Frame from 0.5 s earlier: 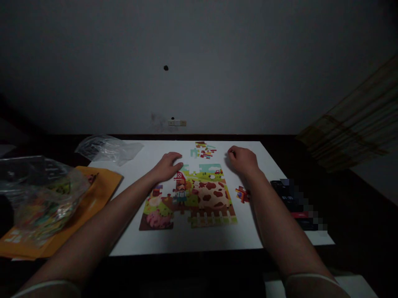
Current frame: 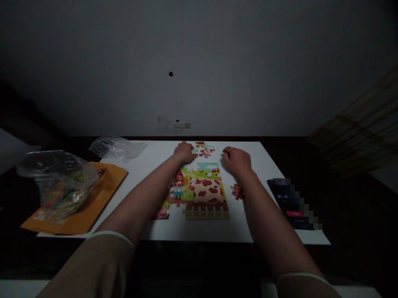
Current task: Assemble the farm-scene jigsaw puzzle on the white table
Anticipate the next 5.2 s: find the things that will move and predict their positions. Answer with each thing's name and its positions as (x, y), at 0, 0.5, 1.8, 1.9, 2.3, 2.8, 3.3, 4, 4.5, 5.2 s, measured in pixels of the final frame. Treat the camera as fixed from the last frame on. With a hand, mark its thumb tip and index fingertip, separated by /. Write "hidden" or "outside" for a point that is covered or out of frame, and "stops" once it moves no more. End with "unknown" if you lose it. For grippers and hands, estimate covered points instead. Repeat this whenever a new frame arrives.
light blue sky puzzle piece: (195, 151) hidden (195, 166) (195, 166) (192, 167) (188, 168) (185, 169) stops
red and orange barn puzzle piece: (205, 153) (205, 153) (205, 153) (205, 153) (205, 153) (205, 153) (208, 154) (202, 155) (164, 173) (167, 177)

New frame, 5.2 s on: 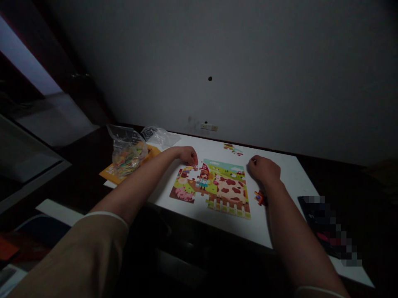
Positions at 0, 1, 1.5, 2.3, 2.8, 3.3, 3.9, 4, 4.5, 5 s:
sky and red roof puzzle piece: (238, 152) (238, 152) (238, 152) (238, 152) (238, 158) (205, 154) (187, 163) (186, 163) (190, 165) (190, 166)
left hand: (193, 168)/(195, 166) (196, 168)/(199, 165) (199, 166)/(197, 162) (234, 154)/(239, 150) (235, 161)/(239, 156) (208, 153)/(208, 153) (187, 161)/(190, 159) (186, 161)/(189, 160) (189, 163)/(190, 162) (189, 164)/(190, 163)

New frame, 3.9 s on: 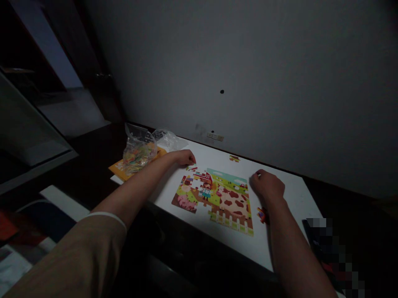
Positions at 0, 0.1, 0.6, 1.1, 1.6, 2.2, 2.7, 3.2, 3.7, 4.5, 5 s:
left hand: (192, 166)/(194, 165) (191, 166)/(193, 165) (193, 168)/(195, 168) (193, 169)/(195, 168) (195, 169)/(196, 167) (195, 169)/(196, 167) (196, 169)/(196, 167) (196, 165)/(195, 163) (190, 155)/(193, 154) stops
right hand: (256, 175)/(257, 176) (256, 175)/(256, 176) (255, 175)/(256, 176) (254, 175)/(255, 175) (253, 175)/(254, 175) (253, 175)/(254, 176) (253, 175)/(254, 176) (254, 174)/(254, 175) (257, 175)/(258, 177) (232, 162)/(229, 161) (234, 165)/(230, 159)

